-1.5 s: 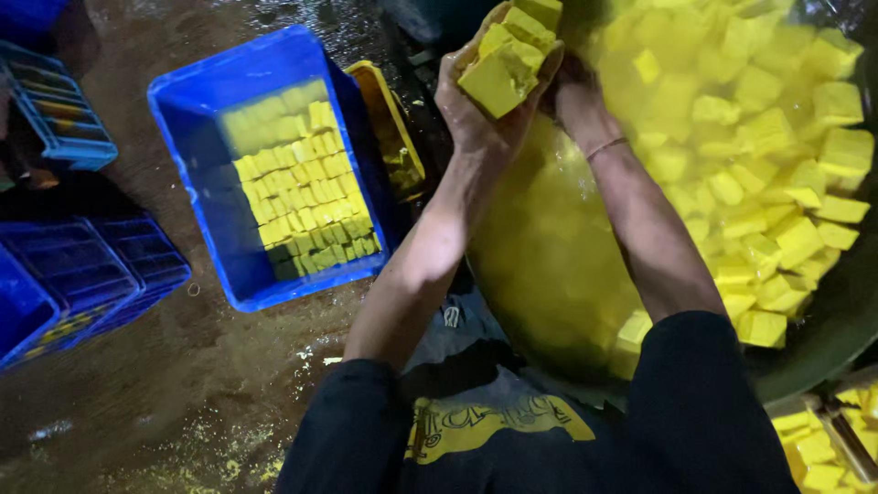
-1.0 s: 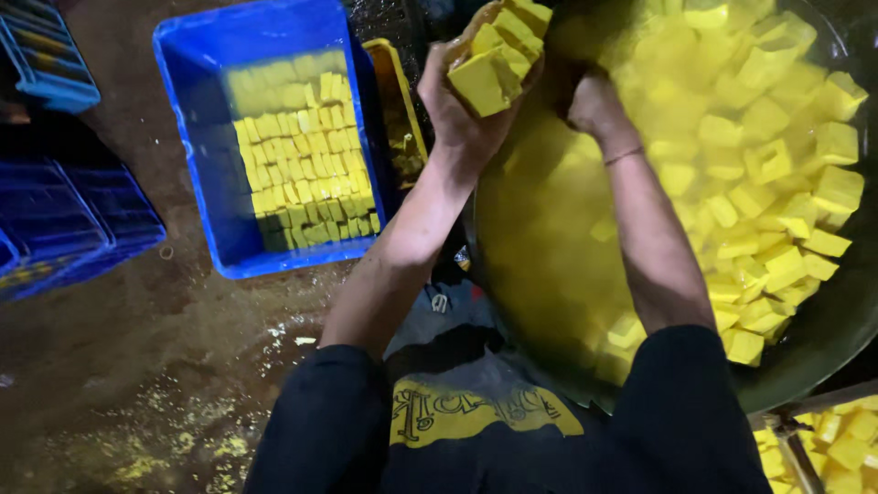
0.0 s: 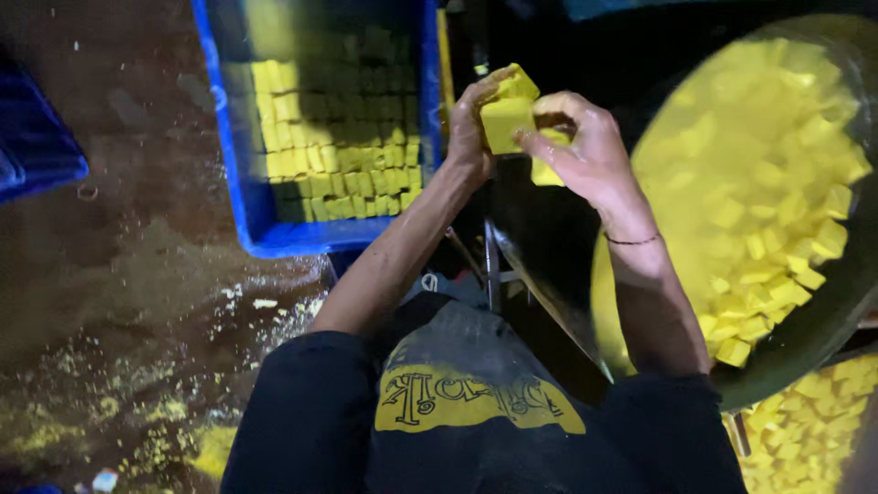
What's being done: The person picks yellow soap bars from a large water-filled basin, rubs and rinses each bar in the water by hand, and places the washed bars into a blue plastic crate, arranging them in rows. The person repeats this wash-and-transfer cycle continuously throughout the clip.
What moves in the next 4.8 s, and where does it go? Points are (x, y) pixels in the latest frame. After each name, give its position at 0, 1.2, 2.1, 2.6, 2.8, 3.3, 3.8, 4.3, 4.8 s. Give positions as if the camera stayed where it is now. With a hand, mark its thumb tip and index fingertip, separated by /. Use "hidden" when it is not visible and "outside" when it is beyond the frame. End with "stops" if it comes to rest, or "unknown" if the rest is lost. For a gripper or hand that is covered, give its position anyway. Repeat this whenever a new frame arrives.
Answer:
stack of yellow soap bars: (510, 117) (404, 86) hidden hidden hidden hidden hidden hidden hidden
stack of yellow soap bars: hidden hidden hidden hidden hidden hidden (628, 144) (650, 179) (631, 80)
left hand: (488, 84)/(511, 68) (467, 131)/(471, 109) (394, 79)/(365, 20) (558, 244)/(574, 230) (533, 230)/(552, 215) (572, 163)/(597, 142) (631, 138)/(645, 97) (653, 134)/(672, 137) (628, 30)/(651, 35)
right hand: (521, 139)/(533, 106) (378, 54)/(381, 61) (428, 231)/(440, 184) (545, 308)/(558, 291) (543, 307)/(553, 288) (666, 147)/(688, 129) (703, 162)/(718, 152) (681, 163)/(690, 155) (613, 166)/(623, 151)

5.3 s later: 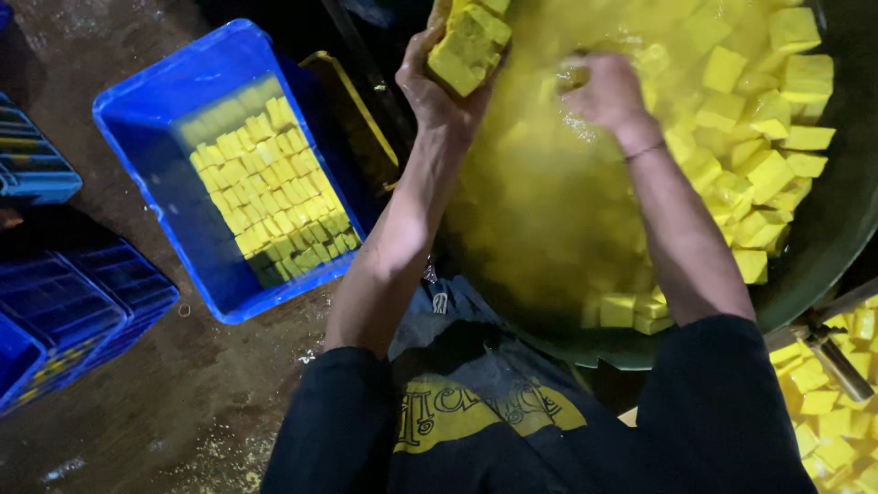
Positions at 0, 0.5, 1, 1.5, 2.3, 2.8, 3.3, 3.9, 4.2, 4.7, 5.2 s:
stack of yellow soap bars: (469, 44) (398, 73) (409, 150) (378, 138) hidden hidden hidden hidden hidden hidden hidden
stack of yellow soap bars: hidden hidden hidden hidden hidden hidden hidden (657, 179) (665, 136) (662, 145) (555, 72)
left hand: (431, 29)/(454, 2) (355, 71)/(375, 32) (398, 133)/(413, 107) (356, 122)/(363, 119) (326, 120)/(324, 130) (592, 233)/(614, 217) (580, 217)/(580, 219) (639, 189)/(665, 161) (672, 134)/(687, 107) (638, 101)/(670, 99) (518, 41)/(545, 28)
right hand: (556, 93)/(557, 61) (552, 108)/(548, 69) (396, 171)/(384, 122) (355, 133)/(359, 121) (359, 226)/(366, 185) (682, 295)/(697, 282) (735, 209)/(725, 208) (697, 121)/(703, 91) (726, 152)/(730, 118) (689, 121)/(701, 96) (622, 202)/(614, 186)

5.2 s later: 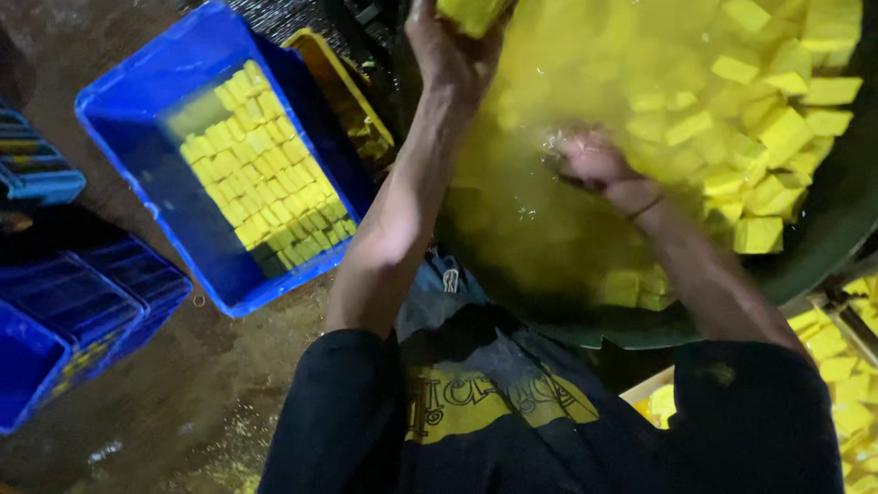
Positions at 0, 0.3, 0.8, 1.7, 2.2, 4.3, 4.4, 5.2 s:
stack of yellow soap bars: (472, 14) (429, 26) (352, 61) (265, 141) hidden hidden hidden hidden
stack of yellow soap bars: hidden hidden hidden hidden hidden (619, 138) (621, 140) (619, 102)
left hand: outside (379, 2)/outside (310, 63)/(331, 19) (209, 125)/(243, 112) (284, 173)/(289, 176) (609, 148)/(627, 110) (614, 158)/(627, 117) (598, 54)/(628, 51)
right hand: (560, 149)/(552, 133) (496, 97)/(499, 85) (483, 102)/(474, 73) (247, 143)/(251, 135) (237, 160)/(242, 149) (674, 77)/(698, 63) unknown

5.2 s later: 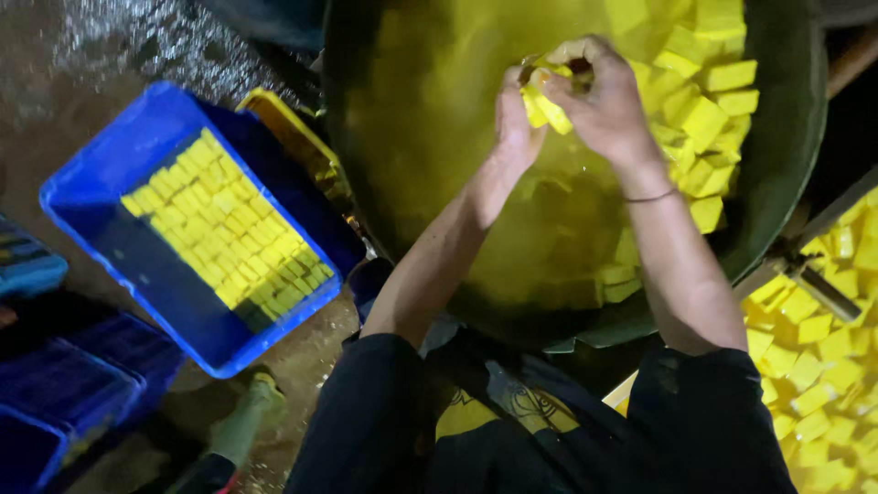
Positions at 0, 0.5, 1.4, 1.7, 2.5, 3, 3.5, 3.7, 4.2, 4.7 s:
stack of yellow soap bars: (546, 100) (404, 64) (291, 192) (272, 228) (341, 265) hidden hidden hidden hidden hidden
stack of yellow soap bars: hidden hidden hidden hidden hidden hidden (541, 188) (554, 151) (579, 123) (517, 86)
left hand: (519, 59)/(546, 52) (359, 53)/(380, 20) (277, 176)/(288, 150) (264, 207)/(275, 184) (334, 253)/(341, 269) (498, 205)/(494, 176) (537, 195)/(536, 169) (554, 163)/(556, 136) (571, 131)/(595, 105) (514, 70)/(528, 49)
right hand: (541, 79)/(556, 54) outside (272, 217)/(277, 191) (263, 264)/(216, 195) (311, 281)/(332, 246) (564, 213)/(585, 185) (580, 226)/(573, 216) (574, 234)/(568, 223) (619, 67)/(626, 56) (578, 68)/(586, 34)

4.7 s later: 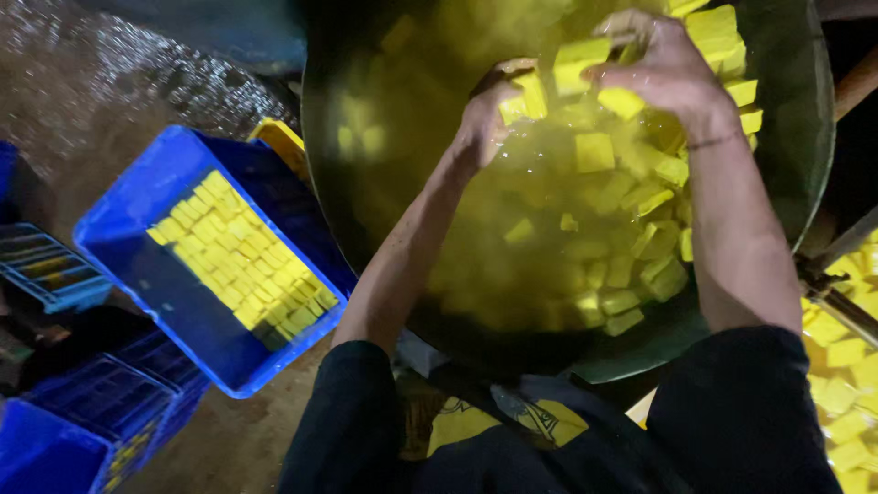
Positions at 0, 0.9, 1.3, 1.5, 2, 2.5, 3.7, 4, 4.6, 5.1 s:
stack of yellow soap bars: (523, 99) (498, 76) (377, 88) (348, 107) (303, 177) (308, 269) hidden hidden hidden hidden
left hand: (519, 83)/(533, 59) (457, 63)/(484, 46) (321, 88)/(348, 57) (286, 111)/(312, 73) (268, 183)/(281, 148) (309, 242)/(323, 220) (305, 262)/(275, 243) (450, 252)/(448, 233) (536, 214)/(553, 186) (537, 191)/(557, 153)
right hand: (585, 78)/(594, 40) (607, 158)/(614, 121) (482, 86)/(499, 56) (451, 81)/(456, 43) (388, 181)/(375, 155) (277, 306)/(248, 255) (336, 353)/(335, 314) (560, 260)/(582, 223) (596, 208)/(592, 186) (552, 84)/(550, 66)

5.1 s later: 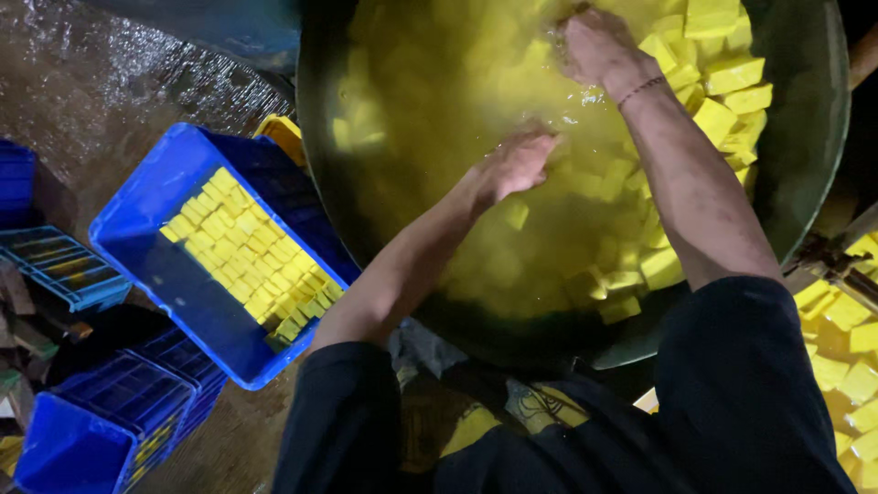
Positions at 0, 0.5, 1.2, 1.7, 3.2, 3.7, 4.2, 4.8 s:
stack of yellow soap bars: hidden (516, 99) (454, 65) (292, 112) (310, 258) (363, 265) hidden hidden
left hand: (547, 171)/(568, 130) (508, 77)/(534, 64) (416, 56)/(438, 34) (247, 127)/(259, 90) (306, 227)/(323, 208) (318, 252)/(346, 248) (326, 245)/(316, 230) (555, 269)/(555, 262)
right hand: (561, 56)/(559, 37) (566, 112)/(572, 86) unknown

